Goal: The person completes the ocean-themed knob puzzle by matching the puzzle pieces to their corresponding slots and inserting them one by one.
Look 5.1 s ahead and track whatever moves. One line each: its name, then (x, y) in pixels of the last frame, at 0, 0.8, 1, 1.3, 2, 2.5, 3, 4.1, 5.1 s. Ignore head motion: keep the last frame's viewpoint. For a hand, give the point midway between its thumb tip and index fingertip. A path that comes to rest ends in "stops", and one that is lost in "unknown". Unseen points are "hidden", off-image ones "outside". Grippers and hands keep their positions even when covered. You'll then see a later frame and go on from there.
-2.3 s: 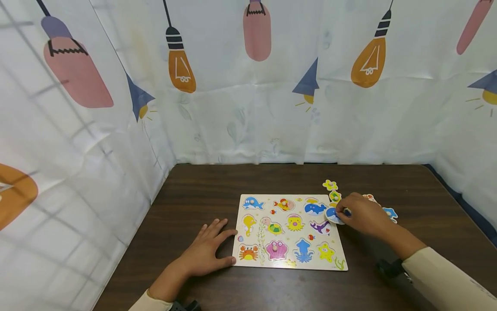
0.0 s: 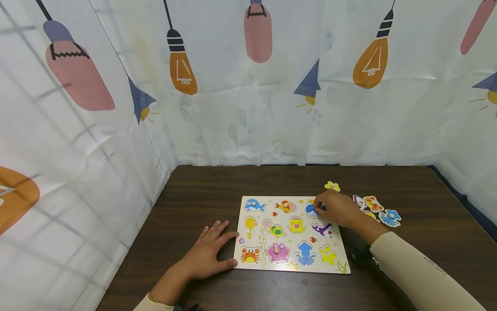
yellow seahorse puzzle piece: (341, 218) (341, 218) (341, 218) (341, 218) (341, 218) (346, 223) (350, 225) (346, 227) (322, 219)
right hand: (309, 213) (310, 214) (311, 214) (318, 215) (334, 221) (342, 224) (347, 227) (342, 230) (315, 226)

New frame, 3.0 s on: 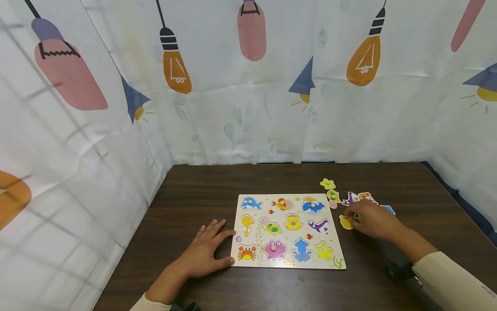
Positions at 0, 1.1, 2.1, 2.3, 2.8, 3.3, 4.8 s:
yellow seahorse puzzle piece: (346, 221) (341, 223) (318, 216) (313, 217) (304, 217) (294, 218) (268, 220)
right hand: (342, 223) (337, 226) (311, 223) (307, 223) (297, 224) (288, 223) (260, 224)

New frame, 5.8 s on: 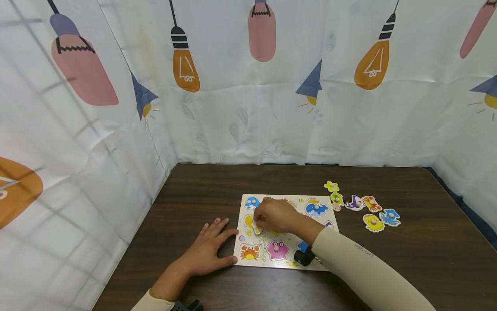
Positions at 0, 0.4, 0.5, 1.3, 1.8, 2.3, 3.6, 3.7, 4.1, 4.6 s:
right hand: (248, 227) (243, 228) (242, 228) (240, 229) (244, 228) (259, 227) (307, 212) (310, 211) (320, 207) (327, 204)

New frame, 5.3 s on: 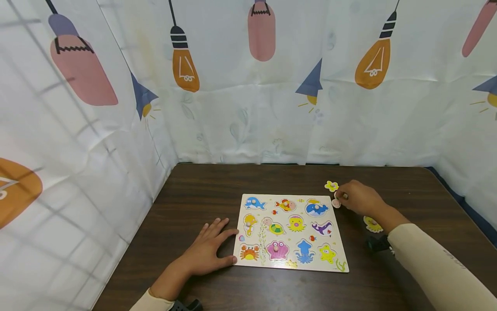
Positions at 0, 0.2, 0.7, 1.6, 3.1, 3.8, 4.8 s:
green turtle puzzle piece: (339, 200) (337, 200) (327, 201) (303, 209) (279, 220) (272, 225) (271, 226)
right hand: (332, 202) (332, 203) (322, 207) (298, 218) (272, 229) (266, 231) (265, 232)

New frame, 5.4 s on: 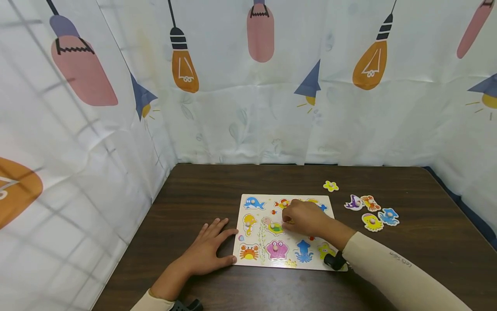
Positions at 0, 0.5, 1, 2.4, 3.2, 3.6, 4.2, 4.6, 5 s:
yellow octopus puzzle piece: (372, 222) (372, 222) hidden (370, 222) (366, 222) (356, 221) (337, 221) (326, 221) (317, 223)
right hand: (277, 229) (295, 223) (315, 216) (363, 225) (364, 228) (352, 226) (331, 226) (320, 227) (311, 228)

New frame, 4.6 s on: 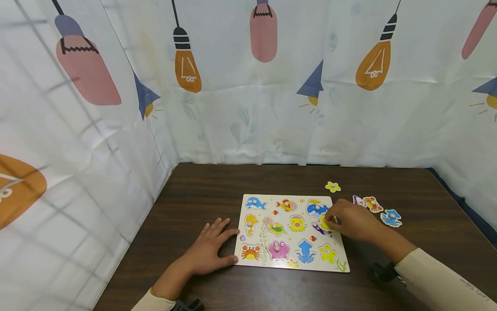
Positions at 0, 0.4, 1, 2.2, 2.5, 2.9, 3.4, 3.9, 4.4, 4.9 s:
yellow octopus puzzle piece: (328, 222) (319, 223) (307, 223) (296, 224) stops
right hand: (322, 228) (313, 228) (301, 228) (288, 228) (288, 228) (292, 228) (310, 220) (330, 213) (343, 209) (352, 208)

